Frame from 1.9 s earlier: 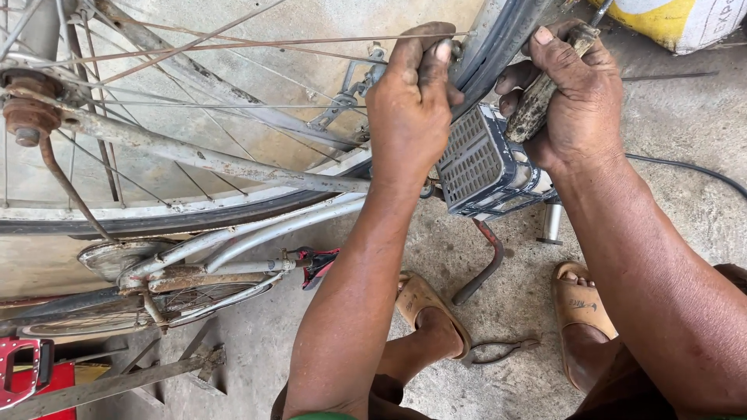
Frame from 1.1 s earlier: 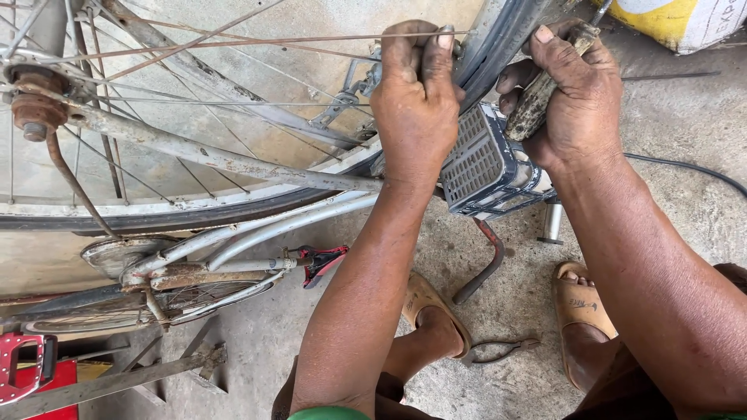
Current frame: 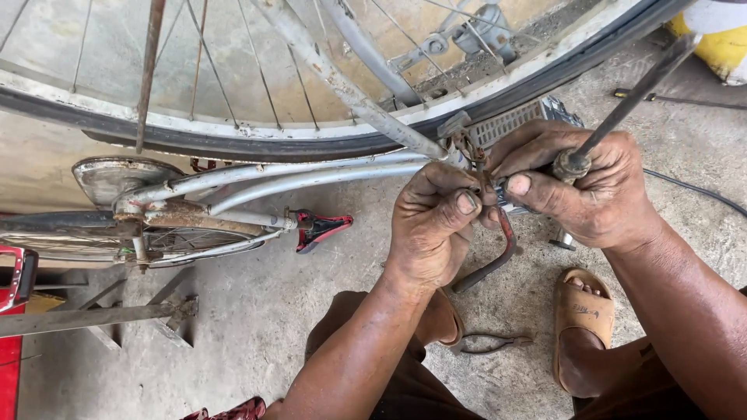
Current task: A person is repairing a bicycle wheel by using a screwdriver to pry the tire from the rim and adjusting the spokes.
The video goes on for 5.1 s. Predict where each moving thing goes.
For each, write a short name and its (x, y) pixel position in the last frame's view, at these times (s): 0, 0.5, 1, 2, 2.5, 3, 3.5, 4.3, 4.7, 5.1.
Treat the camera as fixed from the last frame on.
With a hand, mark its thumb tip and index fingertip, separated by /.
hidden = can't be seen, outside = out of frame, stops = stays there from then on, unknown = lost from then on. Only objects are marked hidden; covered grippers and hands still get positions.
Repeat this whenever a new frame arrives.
wooden-handled screwdriver: (601, 131) (576, 149) (570, 137) (550, 157) (527, 199) (570, 276) (540, 230) hidden hidden (516, 242)
small metal valve nut: (488, 191) (483, 194) (479, 203) (467, 195) hidden hidden hidden hidden hidden hidden
left hand: (470, 203)/(467, 191) (474, 209)/(464, 197) (485, 227)/(463, 216) (464, 212)/(458, 198) (433, 219)/(441, 213) (198, 212)/(192, 208) (235, 218)/(228, 217) (254, 205)/(248, 208) (262, 203)/(253, 202) (424, 231)/(425, 214)
right hand: (506, 187)/(501, 176) (494, 194)/(485, 183) (486, 206)/(484, 190) (474, 199)/(470, 188) (485, 237)/(505, 235) (589, 283)/(592, 285) (545, 241)/(548, 238) (533, 232)/(539, 240) (546, 229)/(546, 243) (682, 85)/(685, 70)

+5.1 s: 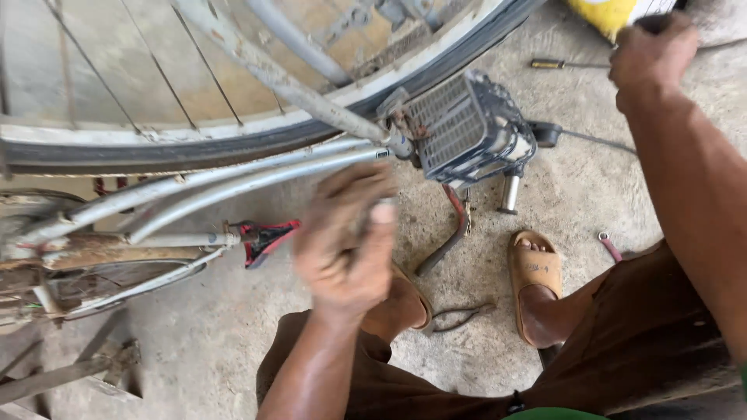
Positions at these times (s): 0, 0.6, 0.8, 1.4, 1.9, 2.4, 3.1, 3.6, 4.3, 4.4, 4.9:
bicycle front wheel with black tire: (274, 140) (294, 129) (291, 130) (300, 128) (293, 126) (301, 124) (294, 125) (294, 122) (293, 122) (289, 120) (286, 126)
left hand: (392, 207)/(391, 188) outside outside outside outside outside (536, 33)/outside (559, 5)/outside outside outside (531, 15)/outside
right hand: (630, 37)/(633, 21) outside outside outside outside outside outside outside outside outside (602, 4)/outside

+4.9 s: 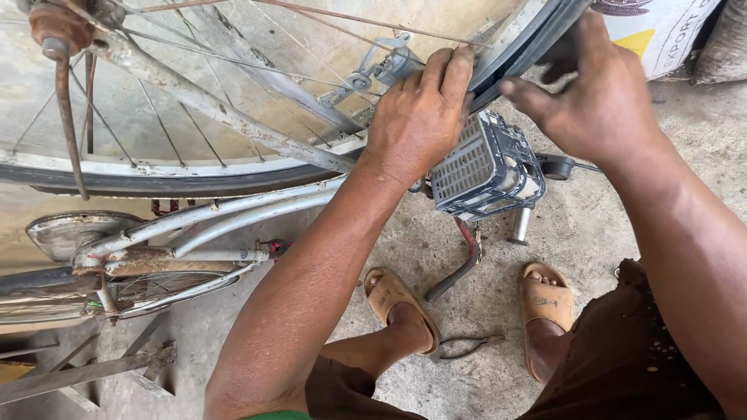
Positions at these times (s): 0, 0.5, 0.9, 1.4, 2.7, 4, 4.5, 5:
left hand: (467, 88)/(468, 46) (454, 95)/(457, 57) (438, 101)/(456, 66) (447, 108)/(456, 68) (435, 103)/(450, 65) (421, 111)/(449, 77) (429, 103)/(449, 73) (427, 123)/(447, 81)
right hand: (516, 81)/(554, 49) (513, 94)/(491, 75) (510, 86)/(496, 88) (504, 103)/(518, 102) (495, 145)/(460, 106) (479, 130)/(500, 120) (484, 154)/(458, 126) (474, 140)/(459, 117)

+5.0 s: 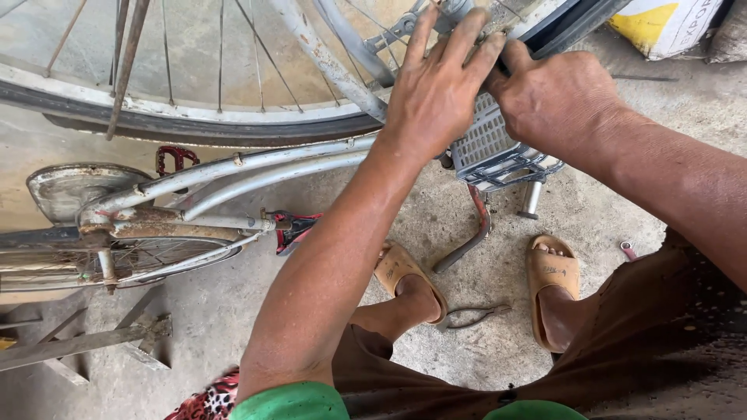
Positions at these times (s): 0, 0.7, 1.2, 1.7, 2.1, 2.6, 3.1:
bicycle front wheel with black tire: (321, 126) (322, 128) (329, 125) (337, 123) (350, 119) (340, 123) (339, 117)
left hand: (470, 77)/(500, 29) (535, 99)/(512, 54) (587, 82)/(565, 26) (587, 79)/(571, 16) (581, 90)/(567, 21) (553, 63)/(545, 6) outside
right hand: (520, 95)/(505, 71) (561, 43)/(532, 47) outside (598, 19)/(643, 16) outside outside outside

